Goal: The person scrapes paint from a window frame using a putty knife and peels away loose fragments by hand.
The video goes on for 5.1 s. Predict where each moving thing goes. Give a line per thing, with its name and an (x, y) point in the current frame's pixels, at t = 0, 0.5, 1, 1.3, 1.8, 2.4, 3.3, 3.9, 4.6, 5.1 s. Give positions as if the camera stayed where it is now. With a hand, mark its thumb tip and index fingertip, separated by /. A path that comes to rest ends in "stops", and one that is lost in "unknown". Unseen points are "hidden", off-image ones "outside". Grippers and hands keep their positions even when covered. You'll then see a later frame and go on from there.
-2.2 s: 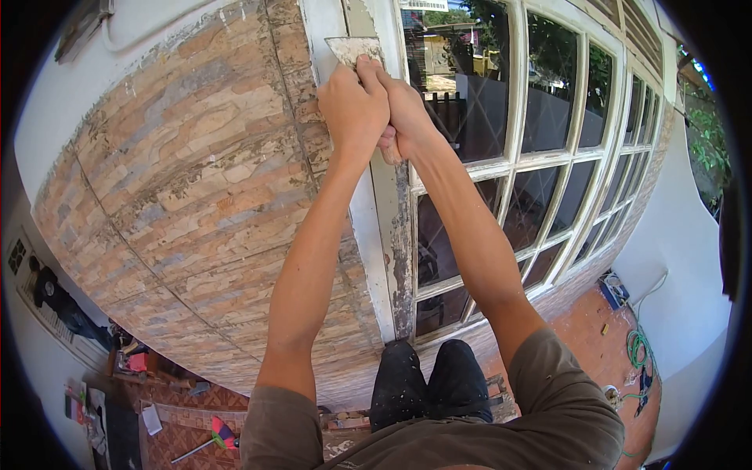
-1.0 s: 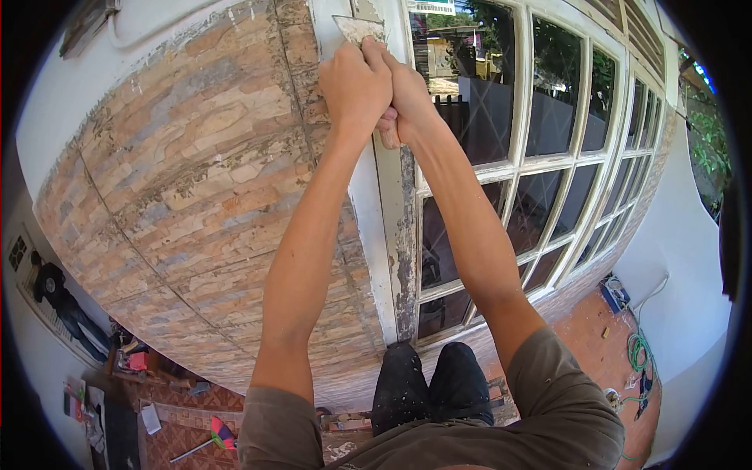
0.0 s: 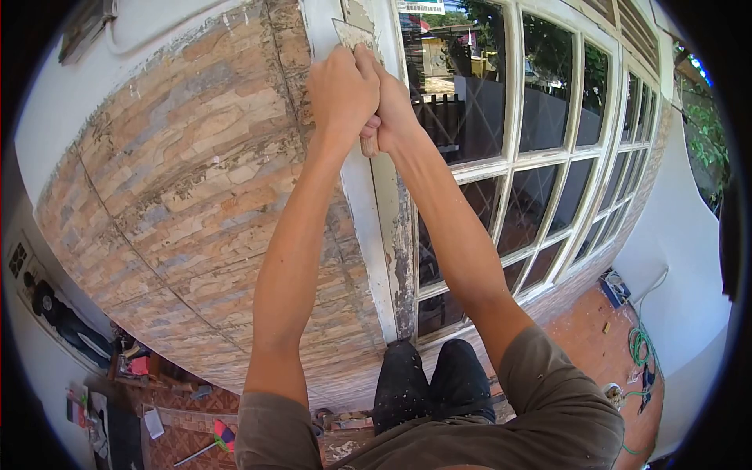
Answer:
putty knife with wooden handle: (355, 40) (356, 27) (352, 44) (355, 44) (360, 49) (358, 47) (357, 46) (357, 49) (364, 27) (391, 92)
left hand: (364, 46)/(353, 71) (362, 31)/(351, 58) (360, 48)/(350, 76) (361, 47)/(352, 77) (370, 54)/(361, 81) (366, 51)/(360, 78) (369, 48)/(363, 76) (367, 52)/(362, 80) (373, 29)/(364, 57) (382, 77)/(378, 104)
right hand: (370, 53)/(353, 79) (370, 39)/(348, 66) (368, 57)/(352, 87) (371, 56)/(354, 85) (378, 60)/(364, 92) (377, 55)/(367, 89) (377, 55)/(368, 89) (379, 56)/(367, 90) (385, 34)/(370, 69) (399, 91)/(385, 109)

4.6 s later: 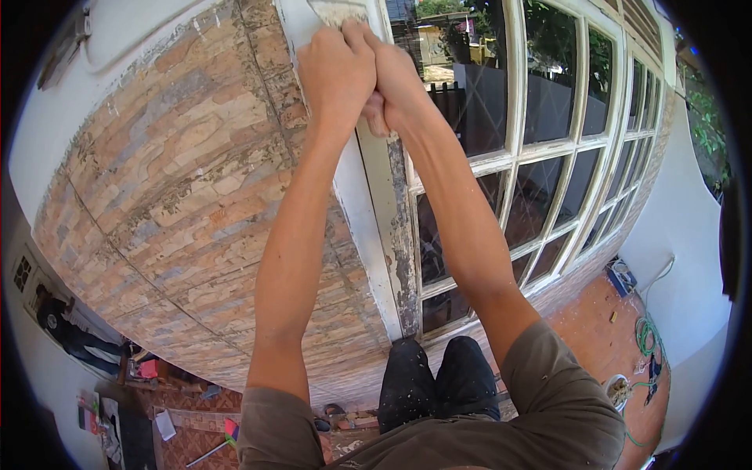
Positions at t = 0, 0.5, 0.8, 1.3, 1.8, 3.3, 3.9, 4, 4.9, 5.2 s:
putty knife with wooden handle: (344, 18) (379, 88) (391, 92) (398, 57) (399, 53) (535, 391) (454, 338) (443, 342) (417, 190) (367, 98)
left hand: (354, 19)/(348, 51) (368, 72)/(366, 101) (381, 77)/(381, 105) (387, 51)/(387, 73) (390, 44)/(392, 69) (452, 350)/(455, 355) (452, 333)/(450, 337) (446, 336)/(443, 337) (423, 320)/(427, 305) (387, 324)/(393, 310)
right hand: (368, 24)/(354, 63) (387, 87)/(374, 108) (398, 86)/(382, 107) (406, 56)/(400, 81) (408, 46)/(401, 74) (531, 395)/(531, 397) (451, 350)/(448, 357) (440, 361)/(438, 365) (443, 227)/(444, 206) (383, 140)/(391, 123)

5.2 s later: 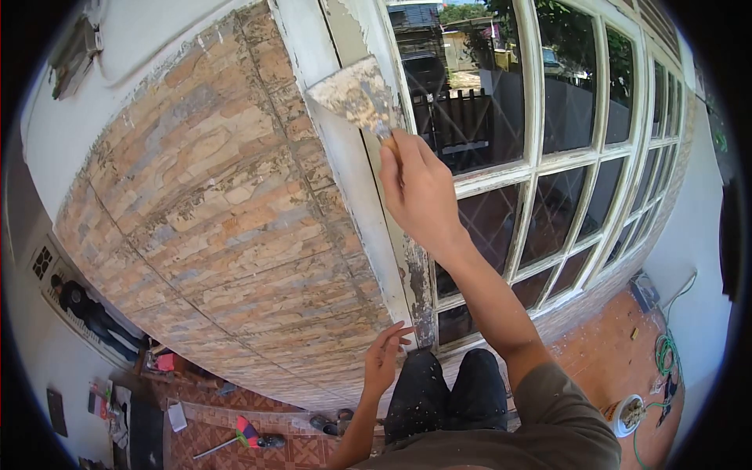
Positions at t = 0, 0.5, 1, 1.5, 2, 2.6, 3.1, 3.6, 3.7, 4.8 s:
putty knife with wooden handle: (368, 110) (353, 51) (363, 78) (346, 63) (354, 58) (357, 53) (349, 53) (341, 52) stops
left hand: (395, 337)/(403, 323) (380, 337)/(389, 323) (346, 240)/(357, 223) (327, 37)/(327, 77) (333, 30)/(332, 72) (336, 28)/(331, 65) (328, 27)/(327, 66) (329, 22)/(320, 66) stops
right hand: (385, 153)/(393, 135) (362, 88)/(374, 84) (383, 115)/(392, 109) (367, 98)/(374, 101) (375, 88)/(380, 95) (379, 82)/(381, 92) (363, 86)/(371, 97) (352, 85)/(359, 98) (354, 88)/(359, 100) (353, 89)/(357, 105)

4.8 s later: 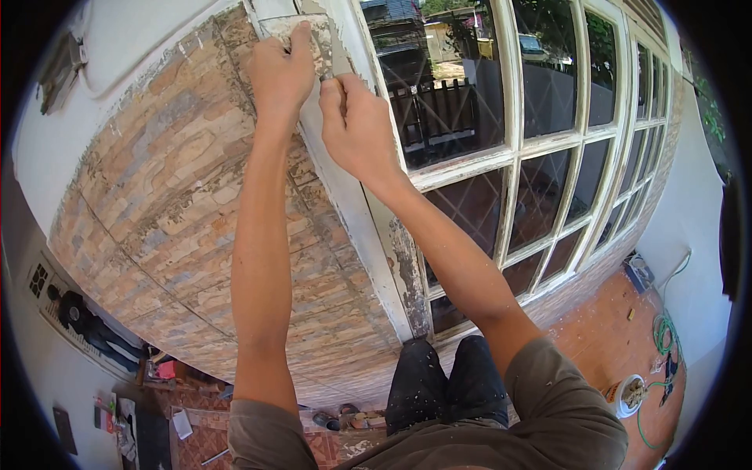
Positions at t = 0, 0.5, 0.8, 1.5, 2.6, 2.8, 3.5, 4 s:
left hand: (306, 24)/(296, 66) (311, 22)/(295, 57) (303, 23)/(293, 63) (308, 27)/(286, 69) (315, 33)/(301, 76) (312, 37)/(303, 80) (311, 28)/(295, 71) (307, 31)/(284, 70)
right hand: (329, 85)/(334, 99) (330, 83)/(325, 103) (321, 81)/(323, 97) (318, 90)/(320, 100) (337, 100)/(341, 109) (338, 101)/(342, 109) (324, 92)/(329, 105) (302, 96)/(300, 107)

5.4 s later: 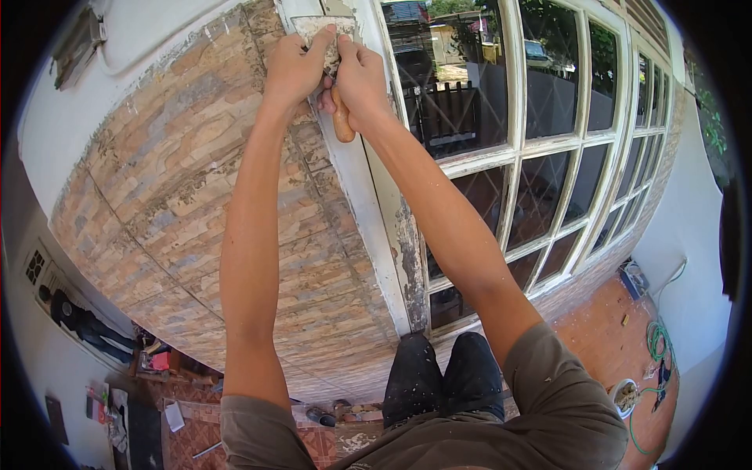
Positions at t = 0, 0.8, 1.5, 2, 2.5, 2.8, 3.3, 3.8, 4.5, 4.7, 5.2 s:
putty knife with wooden handle: (330, 55) (338, 52) (336, 47) (348, 70) (367, 72) (342, 19) (483, 300) (462, 350) (450, 353) stops
left hand: (338, 26)/(318, 64) (343, 28)/(333, 61) (341, 29)/(331, 51) (354, 40)/(335, 81) (357, 71)/(355, 99) (354, 132)/(362, 155) (422, 326)/(423, 332) (451, 338)/(447, 335) (438, 348)/(440, 346) (438, 350)/(442, 347) (432, 349)/(434, 347)
right hand: (344, 36)/(331, 60) (350, 38)/(338, 70) (350, 33)/(339, 68) (355, 59)/(349, 86) (374, 93)/(388, 109) (346, 38)/(363, 51) (481, 327)/(484, 332) (464, 368)/(454, 376) (449, 367)/(440, 367) stops

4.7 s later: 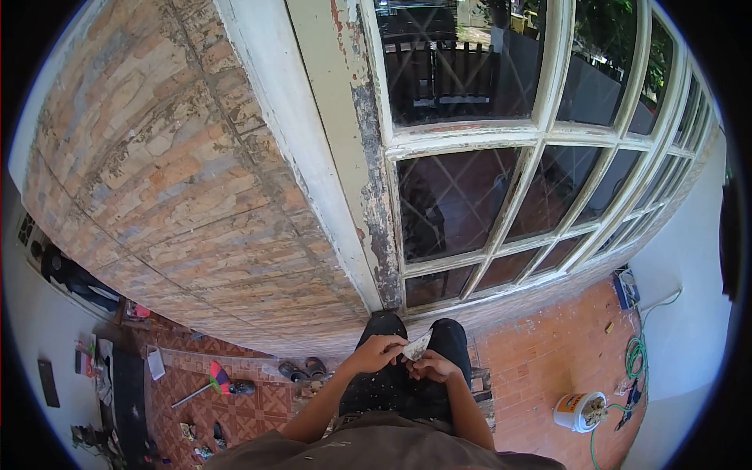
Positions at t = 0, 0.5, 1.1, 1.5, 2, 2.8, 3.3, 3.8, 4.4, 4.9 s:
putty knife with wooden handle: (416, 351) (412, 348) (411, 348) (411, 338) (401, 325) outside outside outside outside outside
left hand: (402, 347)/(408, 344) (395, 346)/(399, 342) (393, 346)/(397, 341) (386, 328)/(392, 324) (363, 296)/(373, 288) outside outside outside outside outside
right hand: (416, 365)/(407, 360) (415, 363)/(405, 359) (415, 360)/(406, 358) (420, 349)/(412, 355) (416, 329)/(390, 328) outside outside outside outside outside

